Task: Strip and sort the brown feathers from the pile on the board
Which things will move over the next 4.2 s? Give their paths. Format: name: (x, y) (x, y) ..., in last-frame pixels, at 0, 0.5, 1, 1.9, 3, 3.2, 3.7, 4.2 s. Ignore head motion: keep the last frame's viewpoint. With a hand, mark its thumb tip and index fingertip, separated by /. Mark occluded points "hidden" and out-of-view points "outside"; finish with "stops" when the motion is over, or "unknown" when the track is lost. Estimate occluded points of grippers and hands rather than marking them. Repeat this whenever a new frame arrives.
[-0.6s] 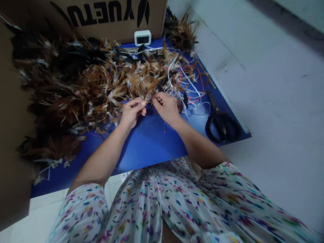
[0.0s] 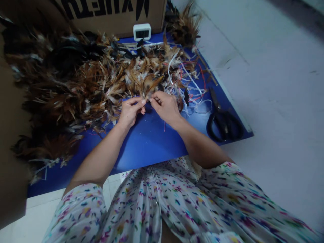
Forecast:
brown feather tuft: (145, 88) (143, 89) (144, 91) (163, 103) (163, 104) (160, 94) (150, 91) (150, 92)
left hand: (149, 100)/(145, 102) (147, 99)/(143, 102) (147, 98)/(143, 103) (153, 109)/(155, 110) (154, 108)/(155, 108) (150, 102)/(150, 104) (145, 101)/(147, 104) (145, 103)/(148, 107)
right hand: (151, 99)/(149, 101) (153, 102)/(150, 103) (156, 104)/(154, 106) (148, 98)/(151, 98) (152, 99)/(153, 101) (153, 103)/(154, 101) (149, 104)/(149, 106) (150, 104)/(150, 107)

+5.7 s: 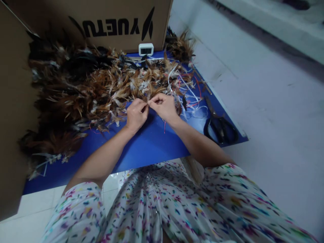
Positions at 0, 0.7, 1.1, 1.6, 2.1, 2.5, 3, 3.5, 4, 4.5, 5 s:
brown feather tuft: (149, 94) (158, 96) (157, 95) (154, 96) (152, 95) (153, 96) (153, 97) (154, 98) (154, 99) (154, 101) (155, 101)
left hand: (147, 104)/(149, 108) (147, 100)/(146, 101) (151, 98)/(156, 109) (156, 107)/(152, 108) (158, 105)/(152, 109) (154, 105)/(150, 107) (150, 104)/(149, 106) (151, 104)/(150, 107) (152, 103)/(149, 106) (153, 104)/(149, 107) (154, 105)/(146, 106)
right hand: (149, 102)/(150, 103) (156, 99)/(160, 100) (155, 101)/(160, 102) (153, 100)/(159, 102) (149, 101)/(156, 103) (152, 101)/(159, 104) (153, 106)/(156, 106) (152, 107)/(156, 107) (153, 103)/(154, 107) (155, 106)/(156, 109) (156, 105)/(156, 107)

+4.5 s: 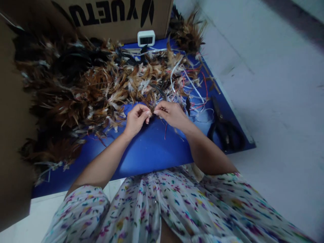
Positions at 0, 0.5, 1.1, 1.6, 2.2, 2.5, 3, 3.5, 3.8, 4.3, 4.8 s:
brown feather tuft: (154, 107) (154, 107) (154, 108) (154, 109) (154, 110) (154, 110) (154, 112) (152, 111) (152, 111) stops

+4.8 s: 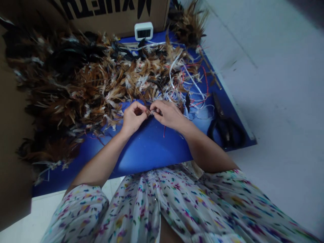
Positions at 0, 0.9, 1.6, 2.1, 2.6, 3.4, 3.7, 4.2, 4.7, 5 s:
brown feather tuft: (149, 111) (151, 112) (151, 112) (151, 113) (151, 110) (151, 111) (151, 111) (140, 94) (134, 89) (136, 88)
left hand: (148, 112)/(144, 111) (149, 113)/(146, 113) (149, 113)/(147, 113) (151, 111)/(143, 111) (150, 107)/(140, 109) (147, 113)/(149, 106) (150, 112)/(151, 111) (138, 97)/(135, 101) (136, 95)/(138, 104) (136, 93)/(139, 107)
right hand: (156, 113)/(151, 112) (151, 113)/(150, 113) (152, 113)/(152, 115) (152, 112)/(153, 114) (157, 110)/(157, 112) (158, 110)/(157, 112) (156, 112)/(155, 114) (166, 100)/(161, 100) (163, 102)/(157, 100) (161, 103)/(155, 101)

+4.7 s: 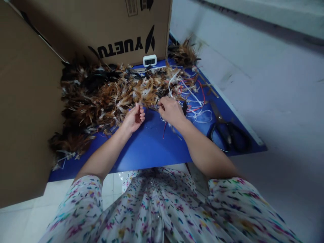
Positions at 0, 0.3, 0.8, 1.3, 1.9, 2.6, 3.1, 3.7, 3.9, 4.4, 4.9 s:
brown feather tuft: (138, 97) (139, 95) (128, 120) (78, 145) hidden hidden hidden hidden hidden hidden hidden
small brown feather tuft: hidden hidden hidden hidden hidden hidden hidden (112, 117) (116, 113) (130, 114) (142, 118)
left hand: (139, 101)/(141, 108) (139, 98)/(141, 110) (118, 124)/(116, 126) (70, 154)/(67, 154) (85, 146)/(86, 145) (140, 117)/(132, 108) (126, 114)/(127, 109) (110, 120)/(110, 120) (114, 114)/(111, 116) (127, 118)/(122, 119) (138, 126)/(137, 126)
right hand: (162, 107)/(157, 106) (161, 108)/(157, 107) (160, 111)/(156, 110) (158, 113)/(155, 113) (158, 114)/(155, 114) (159, 113)/(155, 113) (158, 113)/(155, 114) (159, 113)/(155, 114) (159, 112)/(156, 113) (152, 115)/(148, 115) (140, 122)/(145, 126)

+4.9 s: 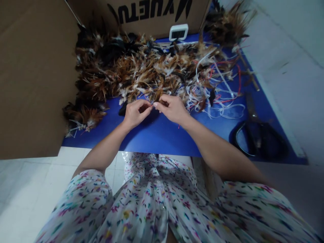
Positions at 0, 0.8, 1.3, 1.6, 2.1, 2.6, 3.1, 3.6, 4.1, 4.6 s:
small brown feather tuft: (158, 99) (95, 113) hidden hidden hidden hidden hidden hidden hidden hidden
black feather: (123, 109) (123, 109) (123, 109) (129, 96) (132, 97) (142, 102) (153, 103) (151, 103) (169, 98) (170, 97)
light brown feather: hidden hidden hidden hidden hidden (139, 87) (146, 87) (146, 89) (133, 83) (140, 78)
left hand: (152, 107)/(150, 108) (96, 121)/(97, 121) (126, 107)/(120, 106) (131, 105)/(131, 104) (133, 106)/(132, 106) (140, 97)/(136, 98) (145, 92)/(140, 91) (145, 92)/(143, 92) (128, 89)/(131, 86) (138, 85)/(141, 83)
right hand: (155, 104)/(160, 109) (160, 104)/(158, 105) (162, 104)/(158, 104) (162, 102)/(160, 103) (163, 102)/(160, 103) (164, 100)/(161, 102) (168, 97)/(164, 98) (157, 107)/(152, 109) (175, 96)/(170, 95) (176, 93)/(171, 94)

